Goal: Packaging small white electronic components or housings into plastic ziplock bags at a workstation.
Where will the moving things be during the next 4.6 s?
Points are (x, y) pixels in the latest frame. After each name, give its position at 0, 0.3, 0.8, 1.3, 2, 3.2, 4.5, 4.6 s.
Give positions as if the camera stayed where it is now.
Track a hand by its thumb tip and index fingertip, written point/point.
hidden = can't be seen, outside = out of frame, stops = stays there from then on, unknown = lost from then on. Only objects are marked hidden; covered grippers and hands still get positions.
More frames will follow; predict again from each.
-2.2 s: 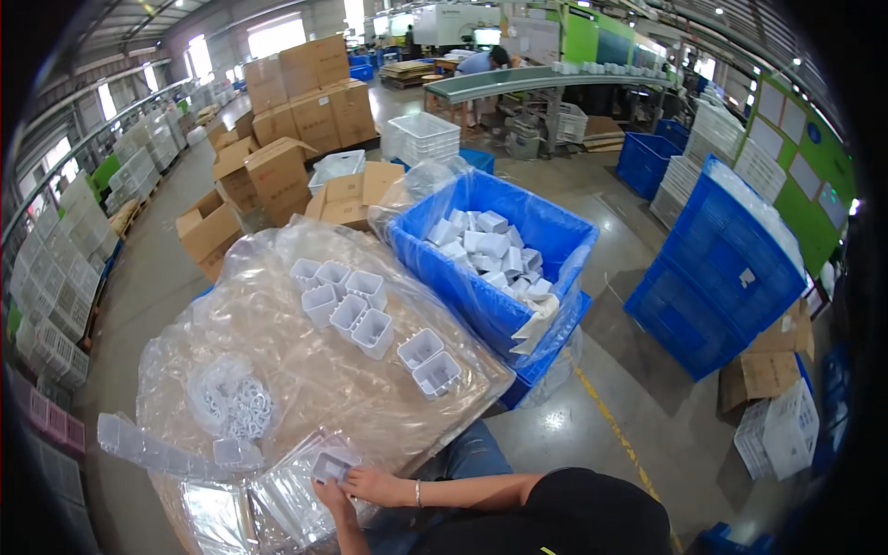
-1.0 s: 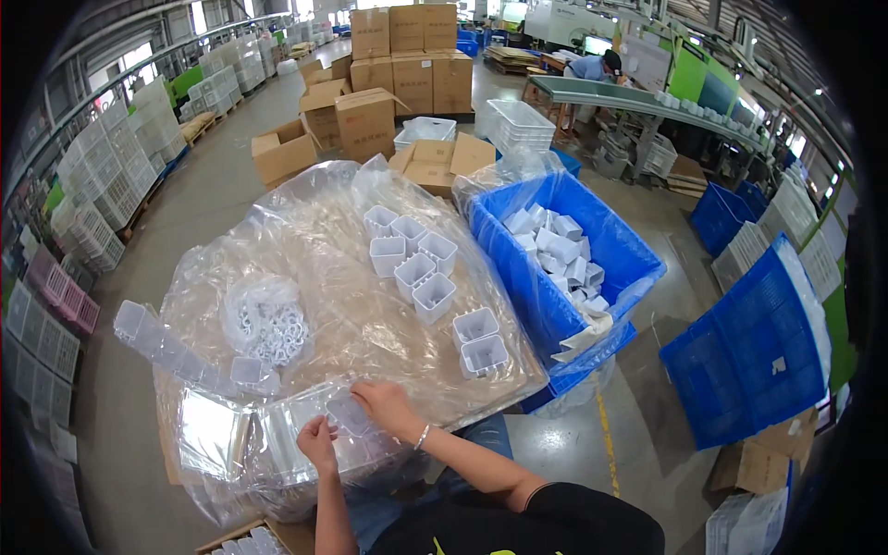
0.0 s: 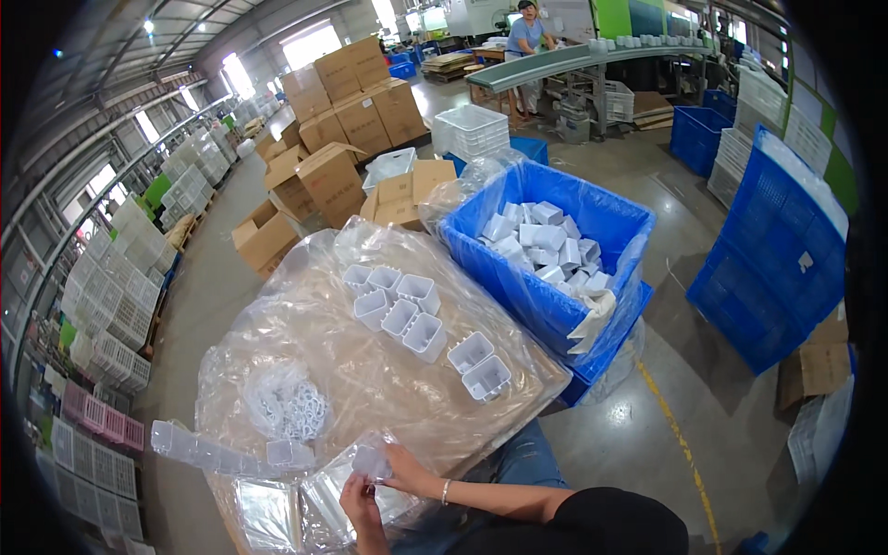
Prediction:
white plastic housing: (370, 461) (362, 468) (375, 465) (377, 470) (350, 441) (269, 451) stops
clear plastic bag: (370, 459) (362, 467) (374, 465) (377, 470) (352, 442) (271, 451) stops
clear plastic bag: hidden hidden hidden hidden (323, 504) (323, 504) (360, 484) (365, 483)
left hand: (357, 480)/(352, 472) (366, 490)/(337, 468) (376, 477)/(371, 474) (377, 481)/(374, 475) (403, 476)/(388, 470) (409, 472)/(393, 464) (403, 474)/(392, 473) (399, 472)/(391, 471)
right hand: (378, 480)/(377, 444) (385, 482)/(373, 466) (382, 471)/(378, 462) (389, 480)/(378, 468) (353, 438)/(340, 415) (327, 424)/(320, 410) (400, 462)/(402, 468) (401, 461)/(404, 470)

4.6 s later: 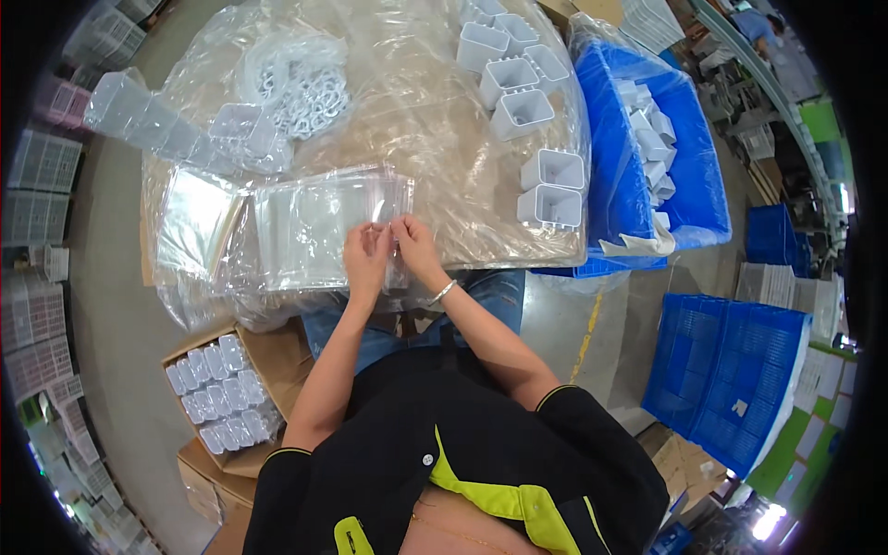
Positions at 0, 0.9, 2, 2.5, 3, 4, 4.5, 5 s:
white plastic housing: (522, 114) (435, 160) (354, 225) (359, 206) (349, 222) (353, 222) (351, 213) (198, 110)
clear plastic bag: (347, 232) (386, 233) (359, 249) (347, 253) (342, 253) (350, 241) (344, 220) (178, 125)
left hand: (383, 233)/(374, 226) (406, 236)/(398, 212) (347, 237)/(340, 220) (334, 212)/(340, 217) (317, 227)/(302, 212) (356, 232)/(349, 217) (347, 220)/(346, 215) (275, 132)/(218, 122)
right hand: (393, 222)/(388, 233) (475, 195)/(470, 187) (383, 220)/(389, 217) (390, 193)/(398, 194) (391, 180)/(396, 174) (368, 226)/(359, 213) (354, 248)/(360, 215) (234, 96)/(219, 57)

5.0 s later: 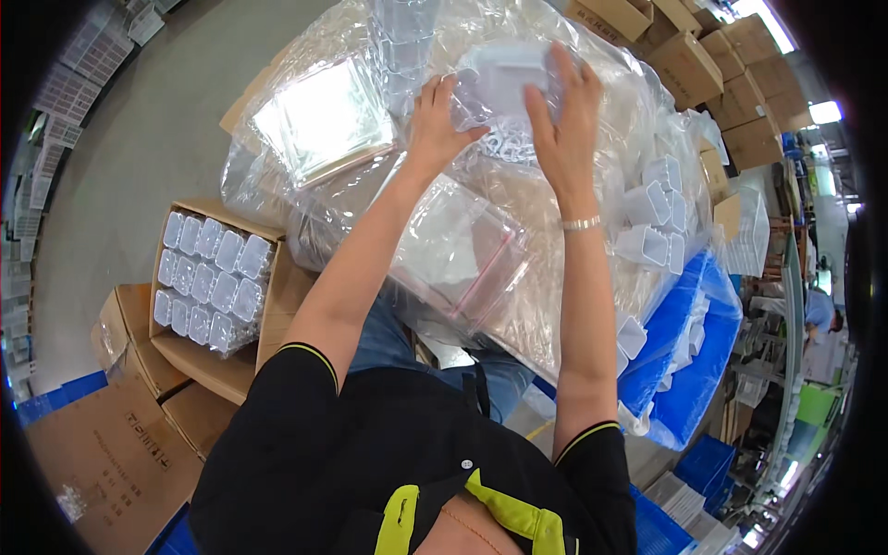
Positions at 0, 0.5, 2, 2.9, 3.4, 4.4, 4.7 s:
white plastic housing: (508, 80) (490, 64) (480, 106) stops
white plastic housing: (642, 246) (642, 246) (642, 246) (642, 246) (642, 246) (510, 290) (484, 272)
clear plastic bag: (506, 83) (489, 67) (478, 108) stops
clear plastic bag: (447, 243) (447, 243) (451, 244) (489, 294) (488, 291) stops
left hand: (479, 130)/(449, 74) (480, 134)/(436, 74) (470, 282)/(473, 251) (480, 282)/(479, 268) (462, 263)/(461, 264) (488, 279)/(483, 254) (466, 274)/(467, 244)
right hand: (525, 95)/(550, 55) (471, 83)/(469, 43) (482, 261)/(485, 253) (497, 280)/(493, 282) (519, 280)/(515, 282) (515, 327)/(513, 319) (494, 316)/(500, 309)

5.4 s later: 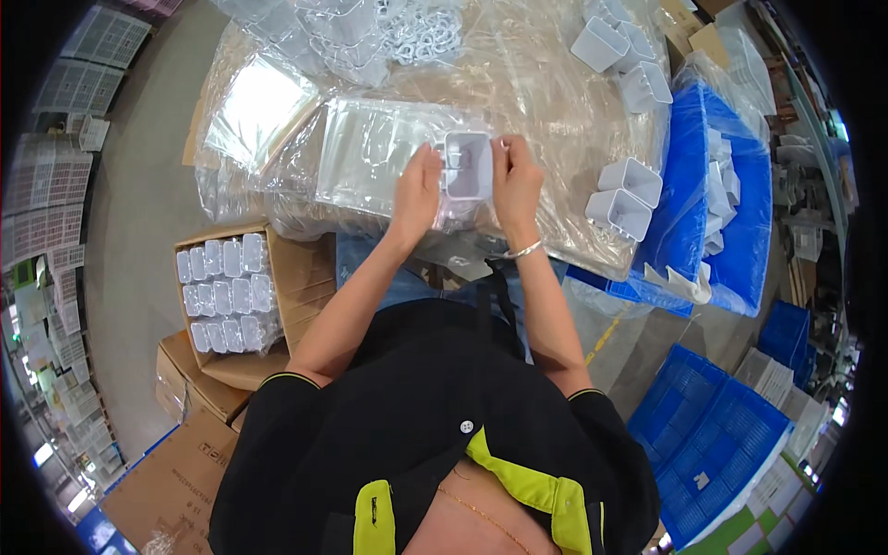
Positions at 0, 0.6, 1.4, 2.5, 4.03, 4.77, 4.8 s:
white plastic housing: (468, 165) (456, 153) (458, 145) (458, 144) outside outside outside
clear plastic bag: (463, 180) (450, 166) (452, 159) (456, 150) outside outside outside
left hand: (434, 159)/(427, 148) (415, 145)/(402, 124) (439, 174)/(434, 140) (418, 148)/(422, 136) (461, 191)/(454, 171) (465, 197)/(464, 175) (465, 195)/(464, 172)
right hand: (491, 143)/(496, 146) (492, 129)/(500, 129) (455, 168)/(455, 154) (435, 176)/(449, 153) outside outside outside

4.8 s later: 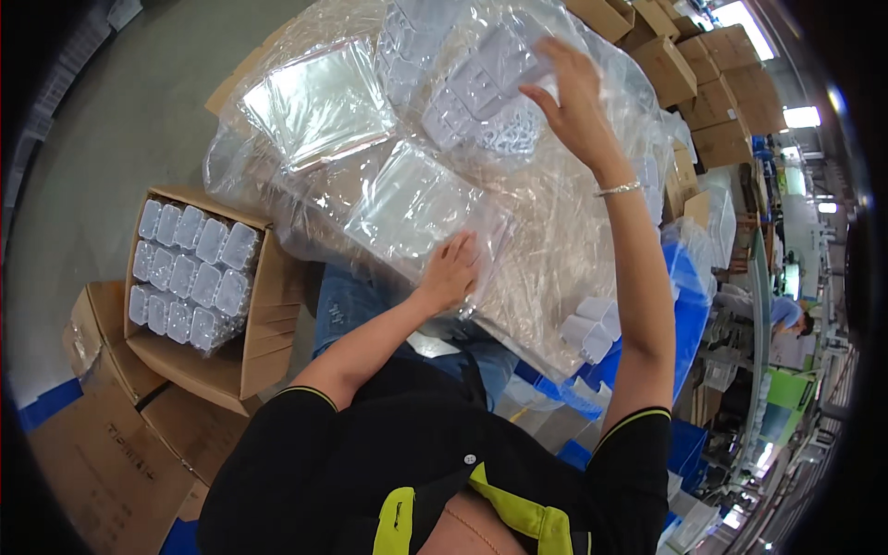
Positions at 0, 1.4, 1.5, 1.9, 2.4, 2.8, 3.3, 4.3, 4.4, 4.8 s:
white plastic housing: hidden (642, 203) (634, 200) (619, 236) (522, 280) (485, 257) (506, 264) (535, 266) (523, 262) (515, 258)
clear plastic bag: (427, 222) (436, 228) (432, 230) (465, 248) (476, 270) (472, 263) (483, 266) (514, 259) (502, 256) (497, 257)
left hand: (473, 281)/(481, 261) (466, 271)/(473, 265) (463, 275)/(470, 272) (484, 272)/(496, 254) (487, 274)/(490, 241) (470, 256)/(475, 238) (472, 232)/(470, 231) (489, 229)/(494, 203) (481, 230)/(483, 208) (497, 262)/(497, 222)
right hand: (532, 84)/(542, 58) (624, 191)/(632, 191) (614, 186)/(620, 189) (609, 254)/(607, 254) (513, 308)/(516, 304) (526, 275)/(532, 273) (531, 268)/(529, 270) (588, 257)/(583, 252) (579, 270)/(582, 261) (498, 262)/(520, 249)

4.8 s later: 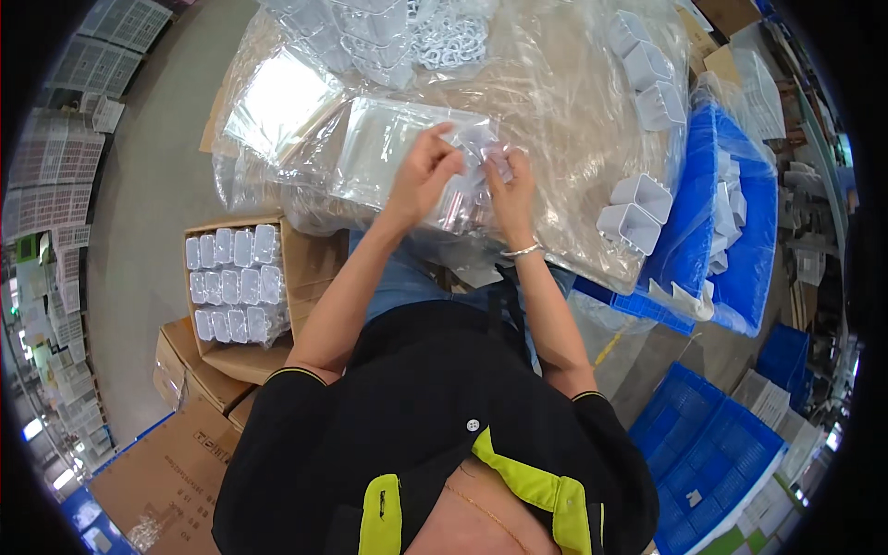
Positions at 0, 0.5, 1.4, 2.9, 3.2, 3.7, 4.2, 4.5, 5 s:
white plastic housing: (486, 155) (453, 138) (494, 71) (512, 72) stops
white plastic housing: (659, 105) (659, 105) (659, 105) (654, 96) (532, 137) (467, 172) (448, 190) (417, 191) (426, 172)
clear plastic bag: (477, 164) (454, 143) (493, 72) (511, 72) stops
clear plastic bag: hidden hidden (413, 160) (424, 163) (435, 167) (440, 174) (455, 180) (423, 183) (432, 163)
left hand: (460, 164)/(448, 127) (450, 172)/(443, 162) (456, 177)/(444, 161) (435, 179)/(440, 171) (451, 176)/(455, 159) (459, 176)/(432, 152) (431, 177)/(435, 152) (403, 184)/(408, 160) (410, 162)/(406, 143)
right hand: (481, 169)/(502, 148) (453, 184)/(462, 160) (497, 97)/(498, 76) (651, 113)/(656, 113) (553, 167)/(552, 161) (453, 208)/(457, 197) (486, 162)/(488, 147) (459, 168)/(459, 161) (462, 172)/(467, 163)

